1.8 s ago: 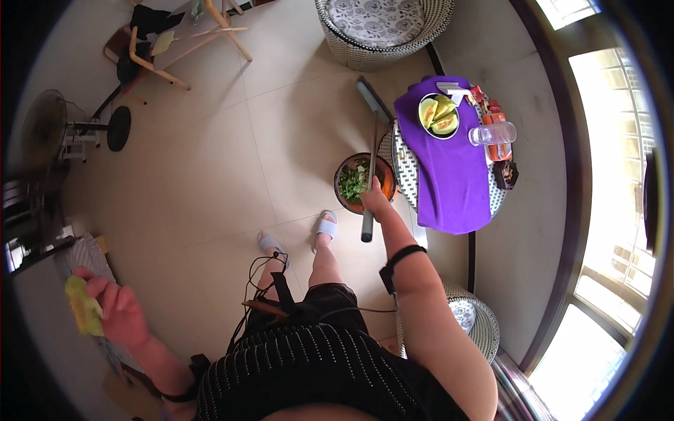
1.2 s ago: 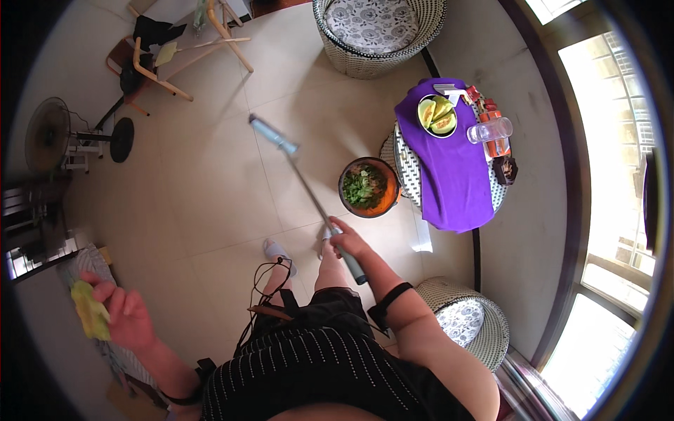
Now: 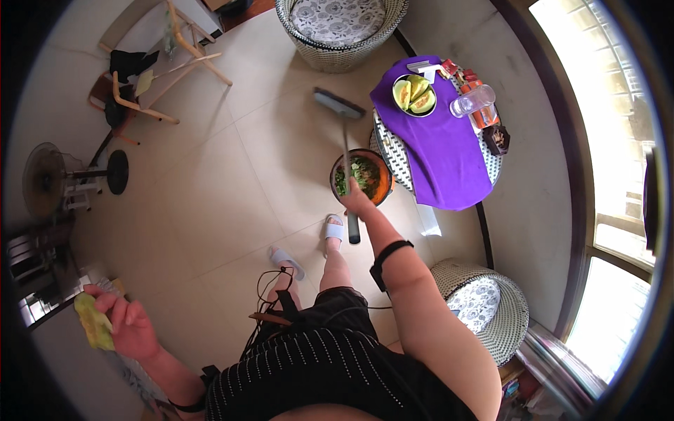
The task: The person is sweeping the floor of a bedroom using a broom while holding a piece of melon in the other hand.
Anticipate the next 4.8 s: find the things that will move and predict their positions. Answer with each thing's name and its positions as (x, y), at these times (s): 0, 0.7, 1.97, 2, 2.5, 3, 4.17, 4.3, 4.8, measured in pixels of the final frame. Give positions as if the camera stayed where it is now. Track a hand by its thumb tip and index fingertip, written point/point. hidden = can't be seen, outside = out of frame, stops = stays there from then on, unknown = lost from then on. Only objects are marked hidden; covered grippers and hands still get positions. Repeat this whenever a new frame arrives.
light blue broom with metal handle: (347, 158) (287, 201) (294, 205) (294, 205) (293, 206) (294, 205) (335, 150) (304, 171) (181, 216)
partly eaten green melon slice: (94, 322) (110, 284) (132, 232) (132, 232) (131, 231) (133, 223) (85, 279) (82, 290) (71, 290)
left hand: (91, 318)/(89, 285) (105, 280)/(115, 237) (127, 228)/(150, 189) (127, 228)/(150, 189) (126, 228)/(146, 189) (128, 220)/(149, 181) (85, 277)/(85, 249) (81, 288)/(80, 264) (71, 289)/(67, 269)
right hand: (343, 199)/(353, 180) (306, 250)/(304, 225) (307, 253)/(306, 233) (307, 253)/(306, 233) (309, 255)/(307, 235) (310, 255)/(308, 235) (333, 187)/(342, 167) (292, 203)/(305, 189) (202, 223)/(203, 219)

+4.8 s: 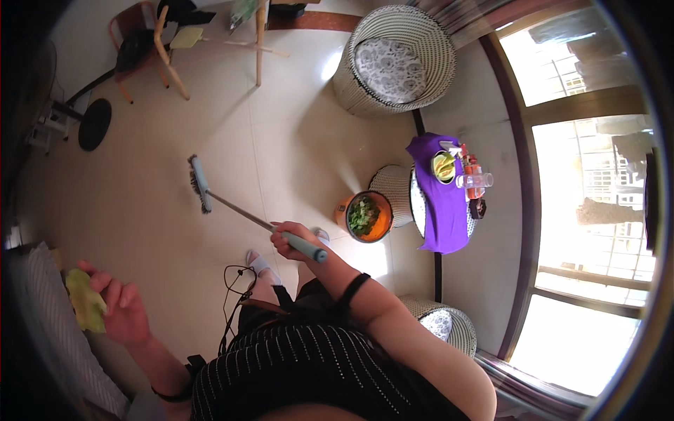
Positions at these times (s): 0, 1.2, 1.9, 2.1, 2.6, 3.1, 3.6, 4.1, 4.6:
light blue broom with metal handle: (244, 214) (386, 140) (360, 92) (326, 106) (347, 78) (320, 80) (345, 6) outside (343, 20)
partly eaten green melon slice: (85, 301) outside (206, 16) (185, 27) outside outside outside outside outside
left hand: (82, 297)/(83, 259) outside (193, 20)/outside (174, 31)/(193, 6) outside outside outside outside outside
right hand: (278, 228)/(274, 224) (365, 165)/(373, 164) (359, 110)/(359, 107) (322, 131)/(323, 125) (374, 102)/(366, 98) (324, 103)/(325, 101) (359, 23)/(358, 24) (375, 4)/(375, 5) (336, 31)/(344, 33)

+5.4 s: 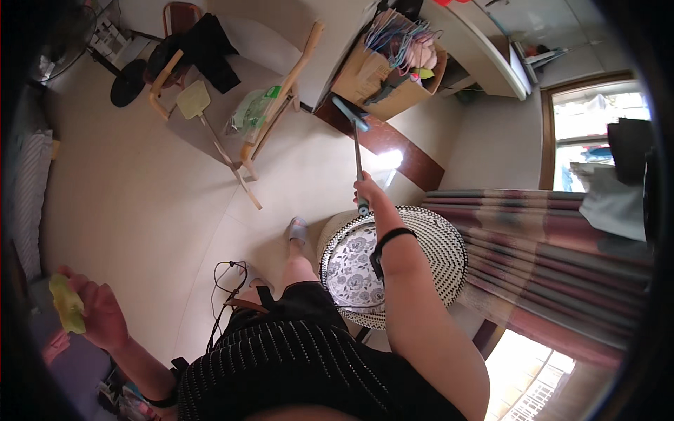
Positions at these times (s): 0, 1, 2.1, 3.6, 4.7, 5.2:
light blue broom with metal handle: (358, 156) (449, 168) (442, 153) (413, 151) (332, 177) (326, 159)
partly eaten green melon slice: (67, 303) (109, 113) (381, 3) (245, 47) (75, 305) (84, 341)
left hand: (65, 305)/(63, 265) (107, 114)/(132, 77) (381, 4)/(376, 3) (242, 46)/(250, 38) (70, 306)/(69, 268) (78, 343)/(69, 298)
right hand: (355, 184)/(361, 171) (447, 190)/(448, 186) (463, 192)/(460, 185) (418, 189)/(421, 173) (347, 219)/(345, 197) (346, 195)/(343, 174)

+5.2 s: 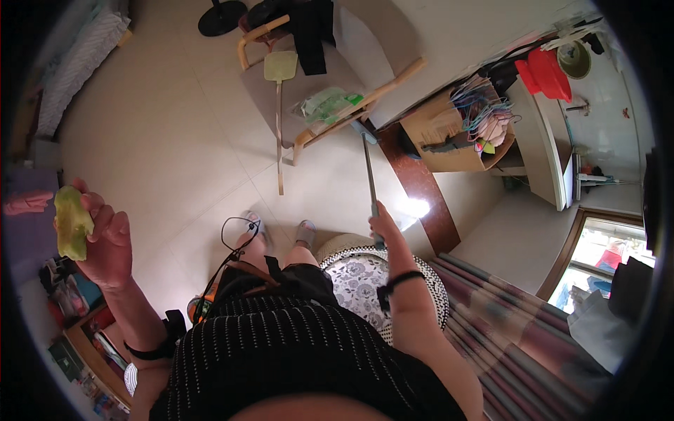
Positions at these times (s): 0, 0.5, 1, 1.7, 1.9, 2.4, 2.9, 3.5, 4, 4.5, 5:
light blue broom with metal handle: (371, 181) (307, 226) (314, 245) (180, 210) (153, 192) (183, 171) (152, 147) (230, 132) (169, 148) (124, 135) (101, 151)
partly eaten green melon slice: (73, 223) (46, 208) (39, 213) (30, 210) (26, 202) (24, 203) (24, 182) (33, 176) (30, 172) (25, 159) (20, 166)
left hand: (65, 222)/(81, 175) (42, 205)/(52, 178) (37, 212)/(44, 187) (28, 209)/(33, 191) (24, 201)/(29, 184) (22, 203)/(27, 186) (22, 183)/(27, 165) (31, 177)/(38, 161) (28, 173)/(35, 158) (22, 160)/(28, 144) unknown
right hand: (372, 221)/(378, 201) (311, 292)/(320, 271) (305, 294)/(322, 282) (166, 232)/(174, 227) (153, 222)/(165, 214) (174, 179)/(177, 180) (158, 192)/(168, 177) (212, 152)/(214, 155) (146, 181)/(150, 185) (125, 165)/(126, 168) (97, 161)/(98, 162)

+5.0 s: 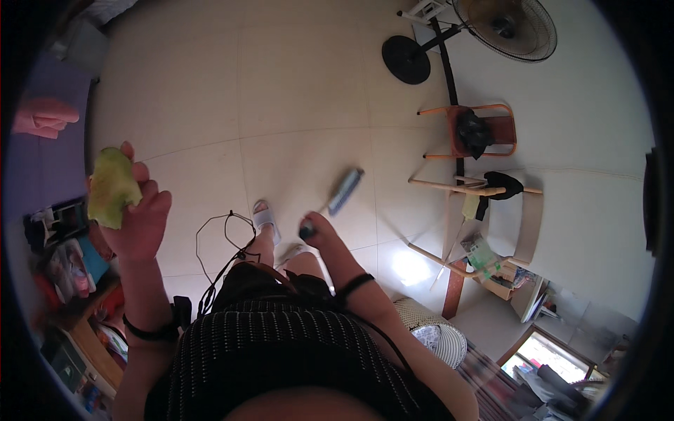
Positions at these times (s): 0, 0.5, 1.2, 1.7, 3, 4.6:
light blue broom with metal handle: (326, 207) (339, 183) (303, 287) (231, 132) (249, 193) (294, 360)
partly eaten green melon slice: (112, 187) (104, 263) (76, 161) (57, 139) (43, 213) outside
left hand: (95, 182)/(132, 141) (87, 260)/(113, 213) (64, 146)/(98, 123) (50, 130)/(76, 107) (36, 205)/(53, 184) outside
right hand: (307, 213)/(307, 215) (340, 234)/(340, 233) (301, 296)/(302, 300) (219, 145)/(219, 149) (243, 237)/(242, 230) (265, 376)/(278, 363)

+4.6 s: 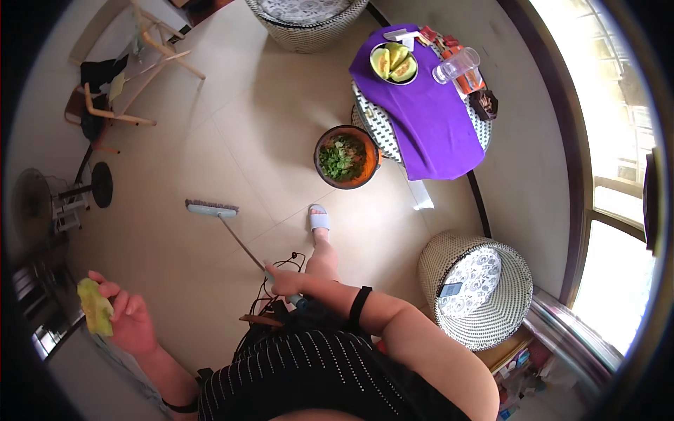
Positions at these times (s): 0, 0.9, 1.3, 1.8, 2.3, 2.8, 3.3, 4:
light blue broom with metal handle: (245, 249) (245, 235) (193, 242) (118, 253) (140, 246) (194, 243) (195, 224) (124, 241)
partly eaten green melon slice: (95, 307) (104, 258) (74, 311) (62, 321) (55, 303) (84, 220) (115, 188) (49, 292)
left hand: (91, 305)/(95, 270) (99, 258)/(109, 222) (69, 314)/(64, 281) (61, 324)/(54, 305) (54, 306)/(50, 285) (83, 219)/(94, 191) (111, 188)/(130, 163) (49, 295)/(44, 275)
right hand: (276, 290)/(268, 263) (275, 280)/(267, 257) (239, 276)/(229, 252) (136, 266)/(136, 250) (161, 267)/(157, 252) (221, 281)/(213, 271) (231, 276)/(219, 252) (147, 259)/(148, 242)

